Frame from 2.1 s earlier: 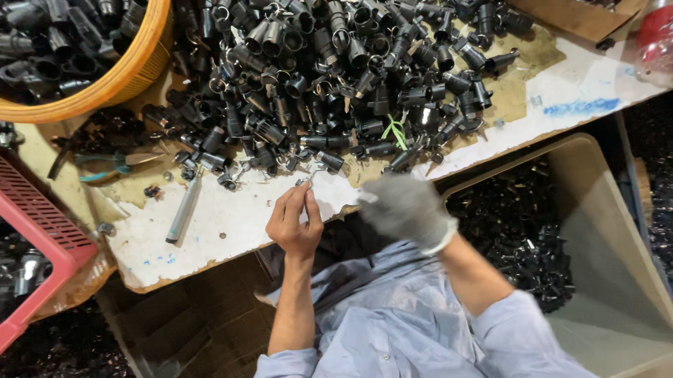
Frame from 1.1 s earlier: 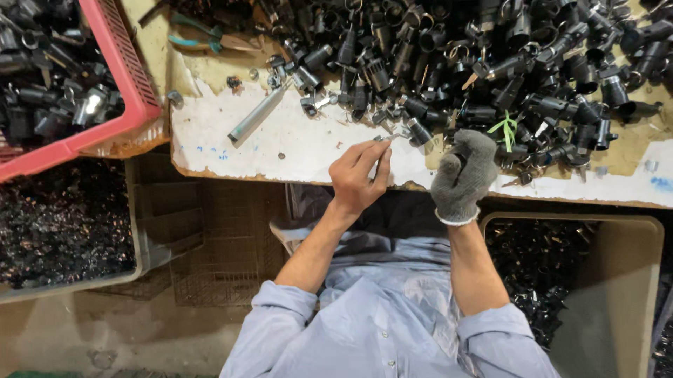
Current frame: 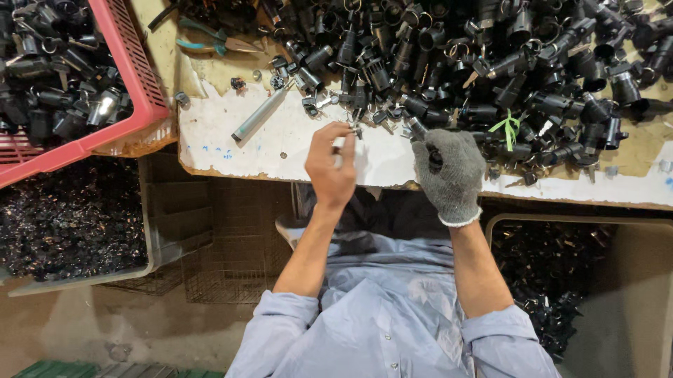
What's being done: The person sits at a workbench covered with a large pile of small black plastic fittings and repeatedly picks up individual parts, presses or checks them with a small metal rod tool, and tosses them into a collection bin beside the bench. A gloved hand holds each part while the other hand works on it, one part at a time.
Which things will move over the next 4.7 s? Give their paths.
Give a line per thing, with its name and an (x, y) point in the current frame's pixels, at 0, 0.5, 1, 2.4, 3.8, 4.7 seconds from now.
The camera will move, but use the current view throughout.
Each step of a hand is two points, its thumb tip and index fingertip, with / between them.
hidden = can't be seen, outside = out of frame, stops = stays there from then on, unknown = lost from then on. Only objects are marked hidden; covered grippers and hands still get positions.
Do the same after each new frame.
black cylindrical plastic fitting: (434, 159) (441, 154) (440, 152) (437, 150) (440, 149) (409, 154)
left hand: (344, 133)/(341, 128) (367, 167)/(367, 160) (319, 115)/(308, 112) (375, 246)/(376, 242) (340, 141)/(336, 142) (317, 144)/(312, 136)
right hand: (416, 144)/(428, 138) (420, 140)/(435, 133) (420, 139)/(433, 133) (422, 139)/(436, 129) (425, 140)/(438, 130) (384, 149)/(402, 129)

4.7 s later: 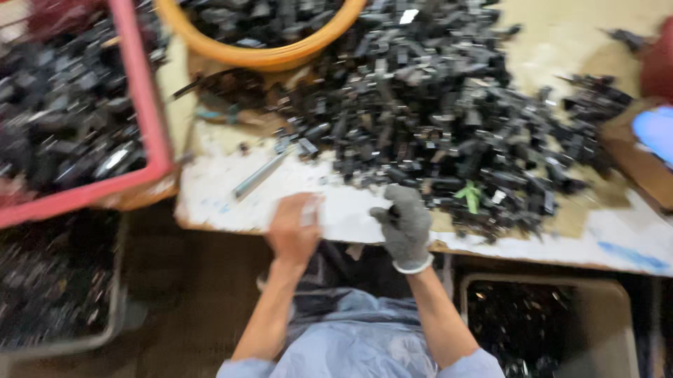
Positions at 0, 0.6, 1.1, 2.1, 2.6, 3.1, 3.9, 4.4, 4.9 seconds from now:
gray metal rod tool: (260, 176) (267, 177) (280, 206) (401, 216) (403, 214) (410, 207) (415, 205) (377, 204) (342, 202)
black cylindrical plastic fitting: (393, 213) (393, 214) (401, 206) (419, 203) (421, 201) (422, 202) (424, 206) stops
left hand: (311, 202)/(308, 194) (262, 189)/(255, 180) (270, 218)/(271, 207) (399, 231)/(395, 215) (400, 228)/(395, 215) (402, 234)/(406, 207) (410, 222)/(411, 209) (411, 217)/(412, 208) (344, 208)/(344, 191)
right hand: (371, 208)/(387, 191) (366, 220)/(389, 191) (389, 194)/(398, 187) (398, 197)/(415, 191) (398, 201)/(417, 191) (398, 202)/(419, 193) (400, 204)/(420, 197) (402, 208)/(405, 198) (411, 199)/(426, 193)

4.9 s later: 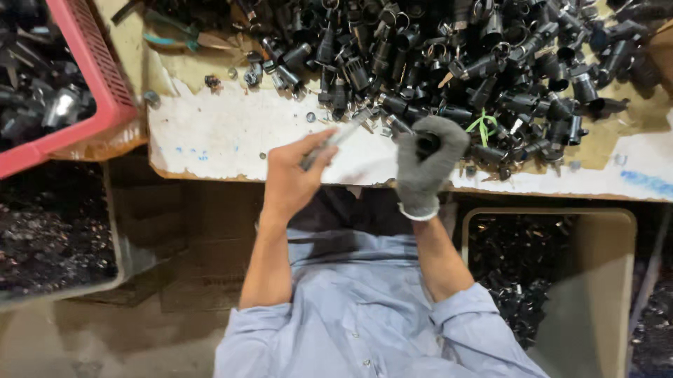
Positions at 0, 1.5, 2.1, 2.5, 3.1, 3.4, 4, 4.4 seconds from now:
gray metal rod tool: (331, 143) (317, 135) (317, 130) (320, 130) (315, 134) (318, 135) (315, 137) (300, 119)
black cylindrical plastic fitting: hidden hidden hidden hidden hidden (462, 101) (403, 146) (401, 161)
left hand: (334, 150)/(333, 130) (321, 138)/(314, 122) (321, 137)/(311, 120) (322, 140)/(312, 123) (320, 140)/(311, 124) (321, 139)/(314, 124) (320, 136)/(312, 121) (304, 126)/(295, 107)
right hand: (411, 135)/(429, 127) (432, 163)/(426, 134) (360, 58)/(350, 15) (372, 153)/(371, 135) (406, 44)/(405, 19) (437, 77)/(455, 84) (378, 143)/(402, 131) (385, 145)/(394, 155)

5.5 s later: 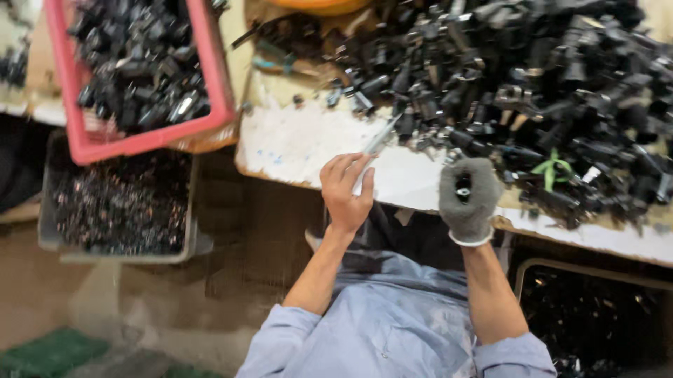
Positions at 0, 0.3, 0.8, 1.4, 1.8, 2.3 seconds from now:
black cylindrical plastic fitting: (463, 188) (458, 183) (455, 180) (450, 178) stops
left hand: (368, 170)/(365, 157) (325, 141)/(315, 125) (301, 109)/(300, 94) (345, 105)/(342, 95) (330, 84)/(330, 78) (269, 27)/(261, 10)
right hand: (448, 168)/(456, 170) (443, 163)/(454, 165) (438, 163)/(452, 157) (434, 162)/(444, 159) stops

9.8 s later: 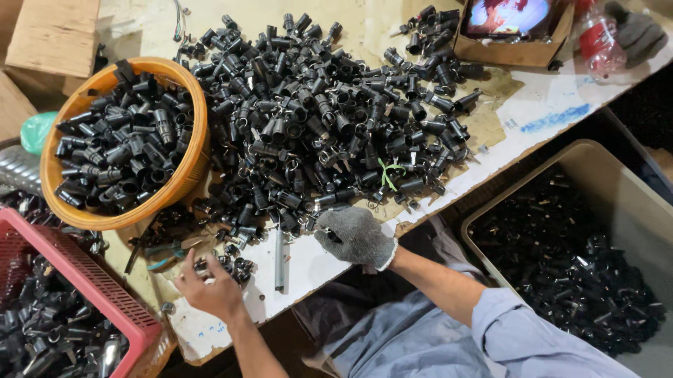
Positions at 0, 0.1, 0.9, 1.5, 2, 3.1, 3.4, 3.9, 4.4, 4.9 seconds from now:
left hand: (208, 255)/(193, 252) (197, 257)/(190, 255) (270, 270)/(282, 259) (323, 250)/(317, 243) (328, 242)/(320, 235) (215, 238)/(218, 233) (195, 248)/(195, 239) (311, 254)/(309, 244) (323, 244)/(321, 235) (324, 248)/(320, 240)
right hand: (317, 235)/(322, 228) (317, 234)/(322, 229) (317, 233)/(323, 228) (327, 248)/(312, 224) (326, 245)/(310, 222) (320, 233)/(316, 215) (318, 232)/(316, 216) (320, 241)/(312, 221) (326, 248)/(310, 221) (325, 248)/(310, 218)

